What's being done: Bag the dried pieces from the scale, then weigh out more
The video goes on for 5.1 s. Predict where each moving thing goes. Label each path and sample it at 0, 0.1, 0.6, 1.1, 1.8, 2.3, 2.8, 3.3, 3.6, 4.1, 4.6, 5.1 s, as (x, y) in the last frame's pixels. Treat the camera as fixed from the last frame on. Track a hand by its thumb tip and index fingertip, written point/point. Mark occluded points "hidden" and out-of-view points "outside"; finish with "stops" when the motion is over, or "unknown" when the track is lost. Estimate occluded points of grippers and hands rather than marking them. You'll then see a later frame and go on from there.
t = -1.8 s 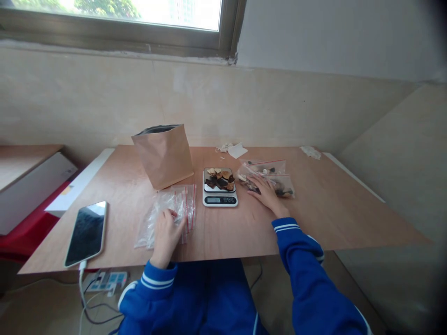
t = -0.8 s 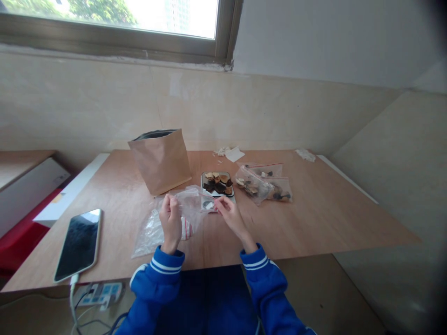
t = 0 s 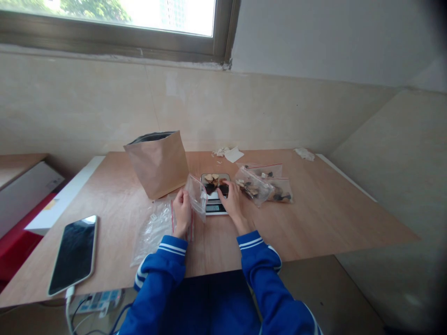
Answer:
handful of dark and brown dried pieces: (223, 187) (224, 188) (230, 185) (207, 195) (193, 194) (193, 197) (193, 196) (195, 198) hidden hidden hidden hidden
handful of pale and dark dried slices: (211, 181) (211, 181) (211, 181) (211, 181) (211, 181) (209, 181) (212, 182) (213, 177) (193, 189) (194, 192) stops
right hand: (220, 189)/(223, 182) (221, 189)/(223, 183) (233, 185)/(228, 183) (210, 196)/(202, 192) (194, 183)/(193, 186) (203, 183)/(208, 172) (207, 182)/(212, 178) (209, 171)/(207, 174) (193, 175)/(189, 177) (194, 177)/(190, 173) (208, 179)/(203, 174) (209, 187)/(208, 185)

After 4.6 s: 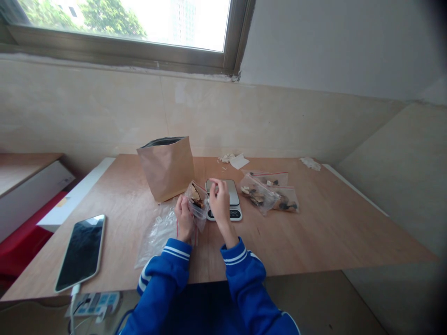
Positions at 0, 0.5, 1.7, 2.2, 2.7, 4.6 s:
clear zip bag: (197, 203) (197, 202) (197, 195) (213, 204) (212, 209) (212, 212)
dark dried slice: hidden (215, 194) (201, 192) hidden hidden hidden
left hand: (185, 196)/(187, 206) (185, 196)/(186, 207) (199, 199)/(201, 206) (195, 197)/(198, 191) (194, 199)/(198, 207) (193, 199)/(195, 205)
right hand: (213, 184)/(208, 180) (214, 193)/(212, 191) (209, 199)/(208, 191) (232, 197)/(224, 196) (229, 206)/(223, 196) (228, 204)/(225, 201)

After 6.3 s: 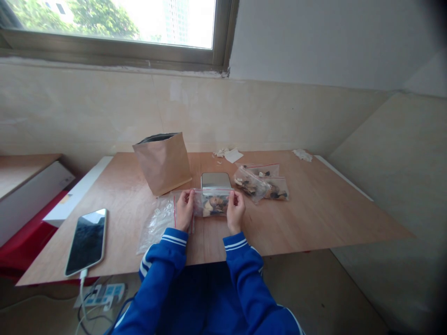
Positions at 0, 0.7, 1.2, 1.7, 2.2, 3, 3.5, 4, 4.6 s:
right hand: (233, 193)/(229, 194) (234, 193)/(230, 196) (225, 195)/(223, 195) (225, 195)/(224, 195) (225, 195)/(222, 194) (224, 195)/(222, 195) (225, 195)/(223, 195) (222, 196)/(220, 196) (220, 196)/(219, 197)

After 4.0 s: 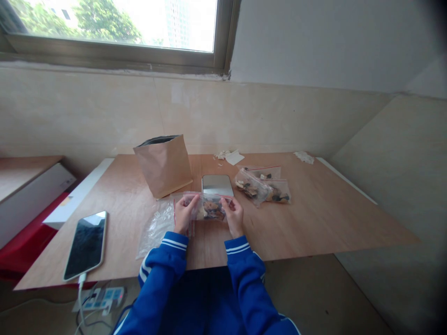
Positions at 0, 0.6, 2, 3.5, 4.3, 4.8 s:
left hand: (199, 196)/(199, 198) (201, 197)/(201, 197) (207, 201)/(207, 201) (211, 206)/(210, 206) (204, 200)/(205, 205) unknown
right hand: (223, 198)/(221, 199) (221, 199)/(220, 200) (218, 203)/(217, 203) (213, 206)/(212, 207) (216, 202)/(216, 204) (227, 198)/(220, 203)

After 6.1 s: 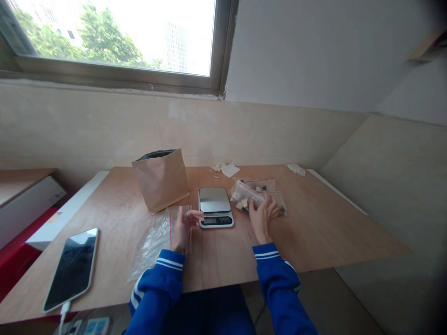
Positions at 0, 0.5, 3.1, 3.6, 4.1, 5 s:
brown paper pouch: (161, 181) (161, 181) (178, 206) (178, 206) (179, 206) (179, 203)
left hand: (183, 206)/(203, 215) (184, 207)/(201, 217) (179, 229)/(178, 230) (175, 228)/(174, 226) (177, 228)/(176, 228) (180, 222)/(180, 220)
right hand: (254, 200)/(264, 193) (248, 198)/(248, 186) unknown

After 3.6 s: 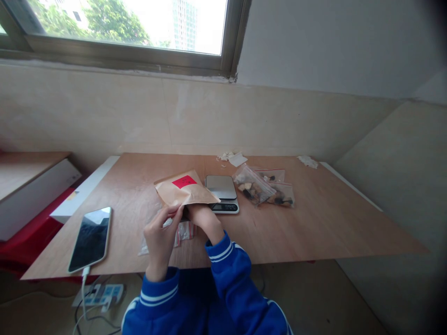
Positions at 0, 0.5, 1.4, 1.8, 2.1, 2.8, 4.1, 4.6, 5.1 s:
handful of mixed dried pieces: hidden hidden hidden (226, 192) (223, 185) stops
left hand: (182, 211)/(180, 209) (183, 210)/(182, 211) (187, 205)/(186, 204) (182, 194)/(181, 195) (178, 196)/(177, 196) (176, 197)/(174, 196) (178, 198)/(177, 198) (182, 203)/(181, 202) (180, 202)/(179, 202)

